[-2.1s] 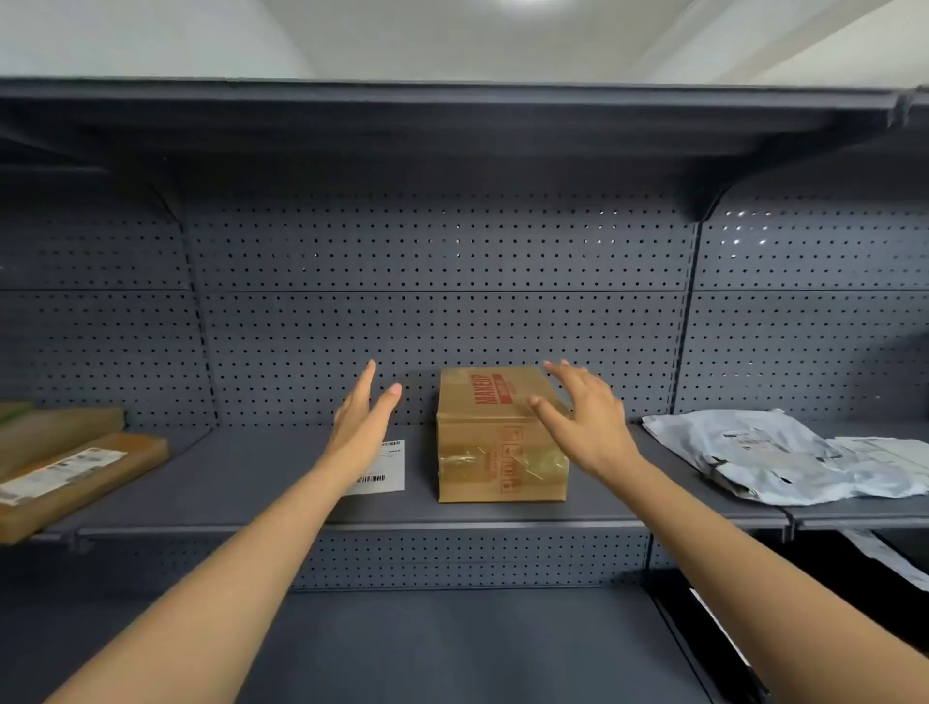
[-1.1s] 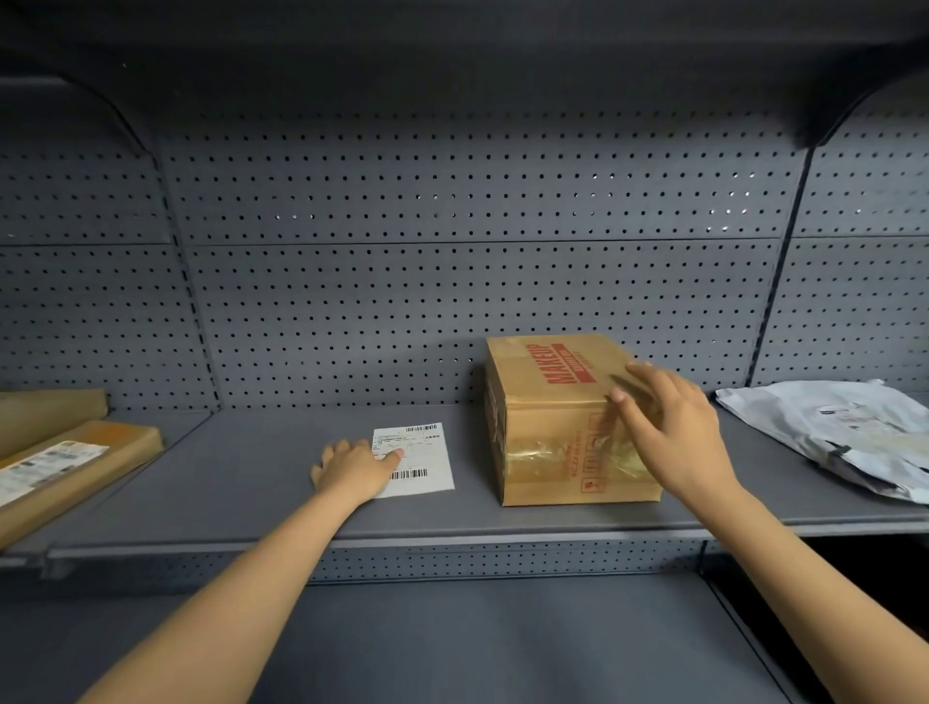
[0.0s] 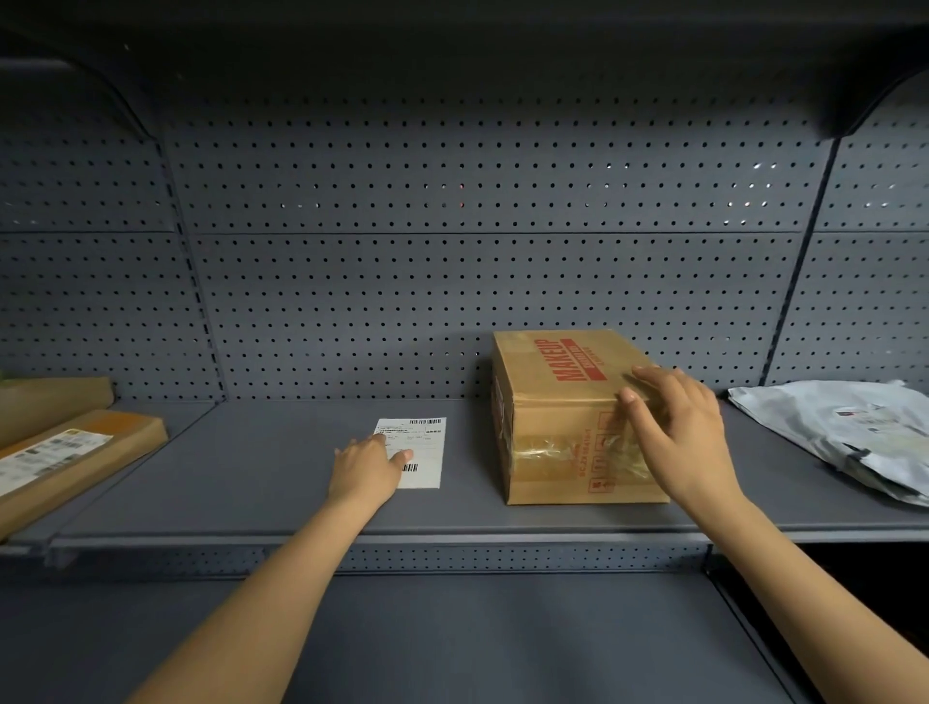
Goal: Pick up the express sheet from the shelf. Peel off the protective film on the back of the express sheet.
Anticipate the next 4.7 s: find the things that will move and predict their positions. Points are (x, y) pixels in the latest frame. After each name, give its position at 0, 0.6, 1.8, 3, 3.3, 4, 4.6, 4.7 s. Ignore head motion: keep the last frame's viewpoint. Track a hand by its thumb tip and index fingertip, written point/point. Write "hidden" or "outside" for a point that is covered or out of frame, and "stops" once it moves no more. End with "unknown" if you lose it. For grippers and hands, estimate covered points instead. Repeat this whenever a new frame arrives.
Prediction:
white printed express sheet: (411, 451) (410, 444) (568, 347) (585, 367) (585, 369) (588, 381) (564, 367) (564, 365)
left hand: (405, 450)/(380, 441) (387, 443)/(389, 427) (529, 330)/(520, 288) (501, 305)/(522, 310) (498, 310)/(517, 315) (523, 288)/(545, 291) (538, 277)/(558, 279) (538, 276)/(557, 280)
right hand: (626, 392)/(627, 371) (626, 391)/(628, 373) (589, 312)/(577, 310) (586, 328)/(576, 328) (581, 330)/(572, 329) (548, 291)/(538, 301) (563, 265)/(557, 283) (569, 260)/(568, 285)

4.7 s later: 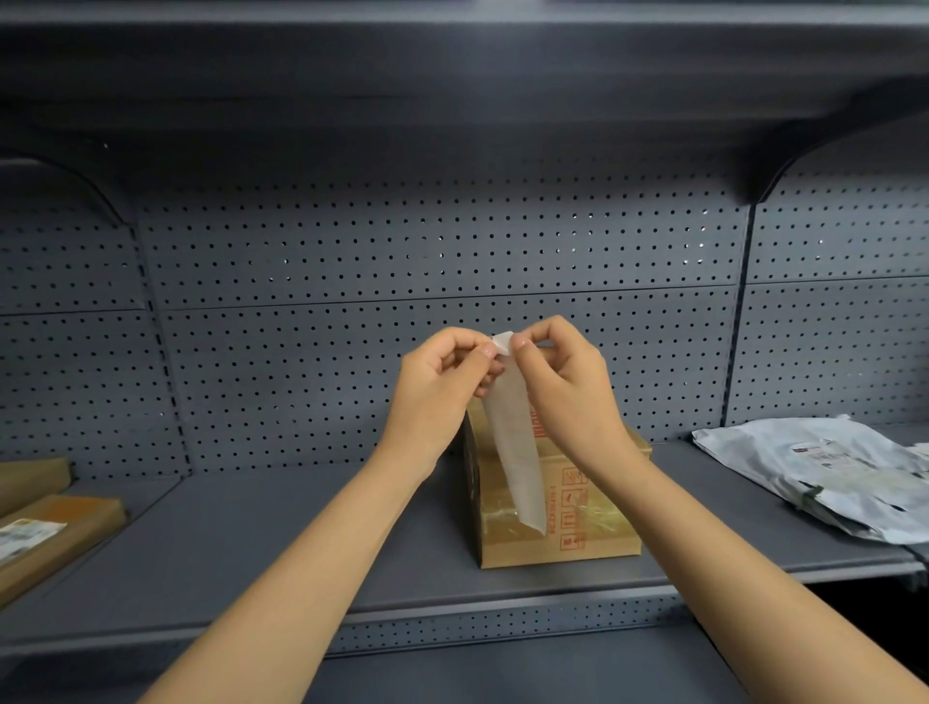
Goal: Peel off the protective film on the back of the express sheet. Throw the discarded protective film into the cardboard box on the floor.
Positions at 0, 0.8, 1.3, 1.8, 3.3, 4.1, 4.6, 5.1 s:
white printed express sheet: (515, 431) (504, 338) (548, 303) (589, 309) (392, 371) outside outside hidden
translucent white protective film: hidden (467, 416) (437, 339) (421, 362) (237, 443) hidden hidden hidden
left hand: (488, 348)/(505, 351) (410, 352)/(427, 351) (349, 356)/(358, 355) (314, 363)/(320, 357) (93, 446)/(128, 438) unknown
right hand: (514, 333)/(514, 356) (580, 304)/(567, 314) (630, 280)/(617, 290) (686, 275)/(671, 282) (445, 317)/(439, 328) outside outside outside

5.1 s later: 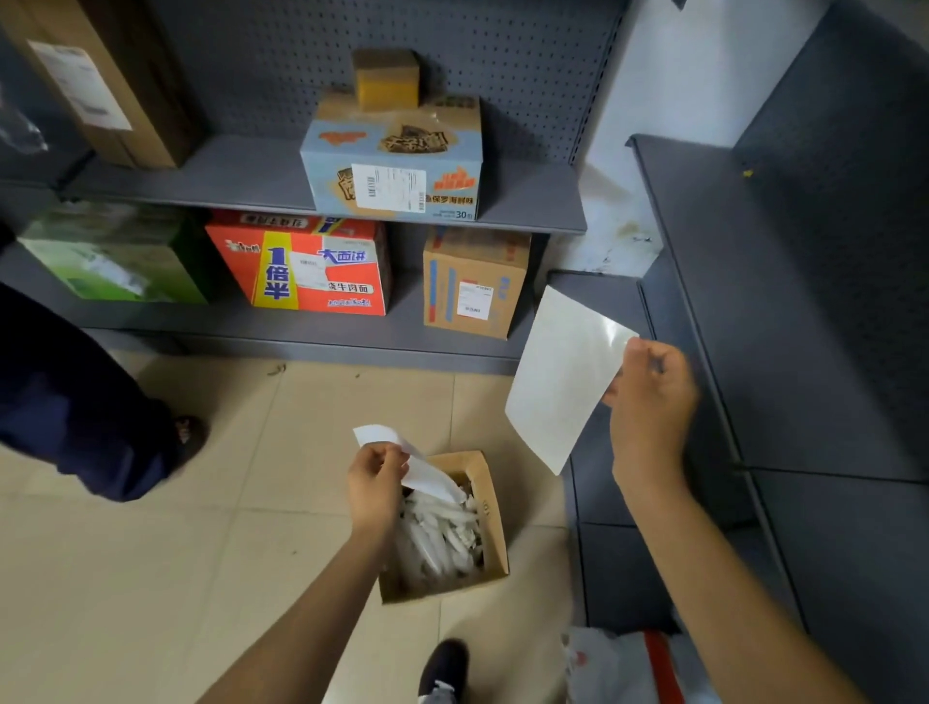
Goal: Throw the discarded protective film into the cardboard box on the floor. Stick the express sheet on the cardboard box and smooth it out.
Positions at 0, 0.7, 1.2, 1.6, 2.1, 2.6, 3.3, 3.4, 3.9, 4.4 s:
white printed express sheet: (566, 377) (535, 396) (537, 402) (550, 397) (628, 335) outside hidden hidden hidden hidden
translucent white protective film: (411, 464) (423, 495) (442, 508) (442, 508) hidden hidden hidden hidden hidden hidden
left hand: (394, 452)/(405, 459) (424, 499)/(429, 503) (428, 507)/(434, 509) (436, 491)/(441, 489) (518, 343)/(533, 337) outside unknown
right hand: (638, 338)/(629, 343) (590, 364)/(587, 366) (593, 370)/(589, 373) (613, 364)/(603, 369) (715, 303)/(706, 310) outside unknown

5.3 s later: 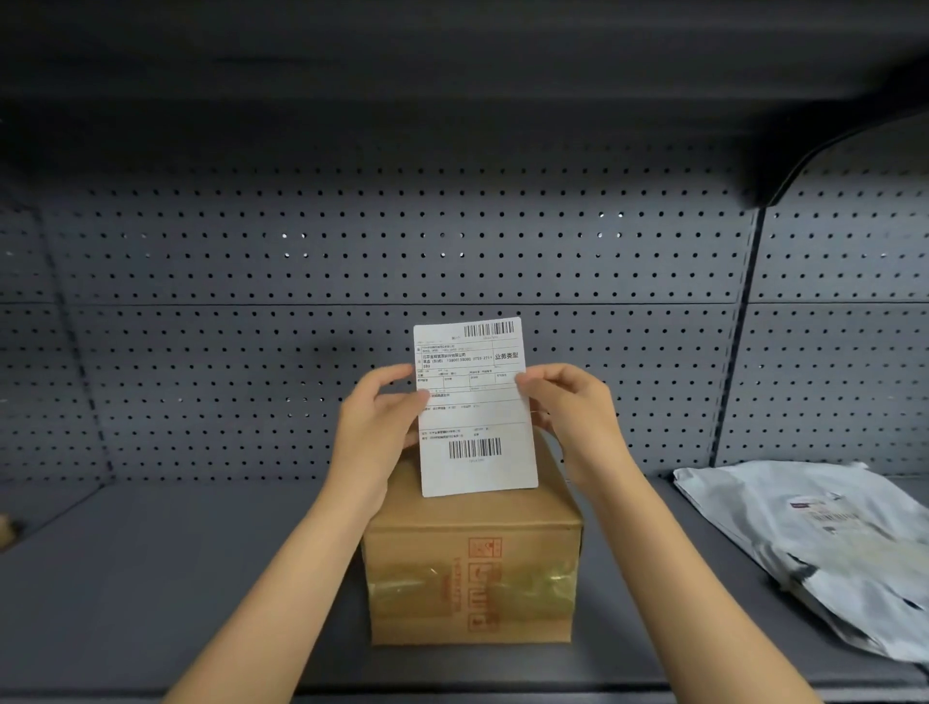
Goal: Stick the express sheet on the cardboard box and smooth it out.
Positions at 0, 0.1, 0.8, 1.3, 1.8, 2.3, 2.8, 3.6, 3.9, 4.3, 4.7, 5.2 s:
white printed express sheet: (473, 406) (473, 406) (463, 431) (469, 440) (469, 447) stops
left hand: (425, 389)/(422, 366) (418, 388)/(419, 377) (424, 417)/(416, 411) (425, 428)/(417, 423) (426, 428)/(422, 418) (458, 433)/(470, 416) (442, 438)/(452, 429) (441, 442)/(463, 441) (402, 436)/(431, 440) (440, 431)/(471, 430) (406, 423)/(430, 421) (446, 427)/(457, 400)
right hand: (519, 381)/(517, 381) (519, 380)/(516, 382) (502, 415)/(514, 406) (506, 426)/(516, 412) (512, 425)/(512, 413) (478, 420)/(467, 417) (487, 432)/(480, 430) (491, 439)/(471, 441) (523, 426)/(502, 435) (473, 426)/(454, 431) (509, 422)/(494, 427) (483, 429)/(474, 414)

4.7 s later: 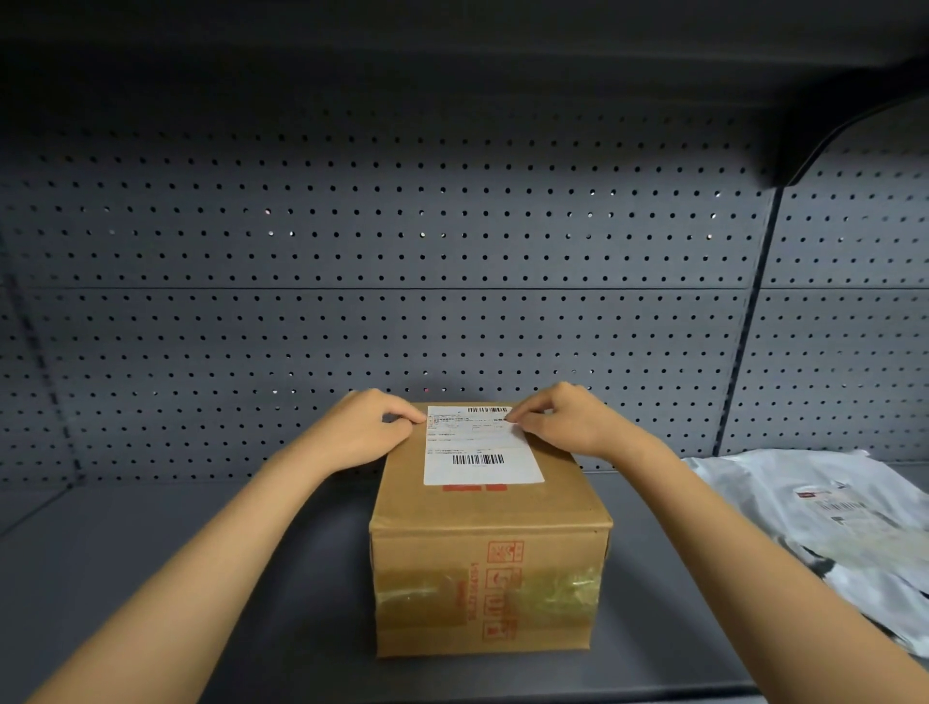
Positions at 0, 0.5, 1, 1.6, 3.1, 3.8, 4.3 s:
left hand: (408, 418)/(432, 416) (451, 422)/(460, 392) (458, 415)/(472, 405) (468, 433)/(471, 459) (459, 496)/(489, 469) (397, 513)/(427, 464) (362, 538)/(382, 496)
right hand: (519, 415)/(501, 421) (491, 423)/(478, 407) (470, 414)/(458, 409) (485, 423)/(471, 422) (502, 496)/(480, 471) (535, 509)/(523, 481) (551, 561)/(544, 526)

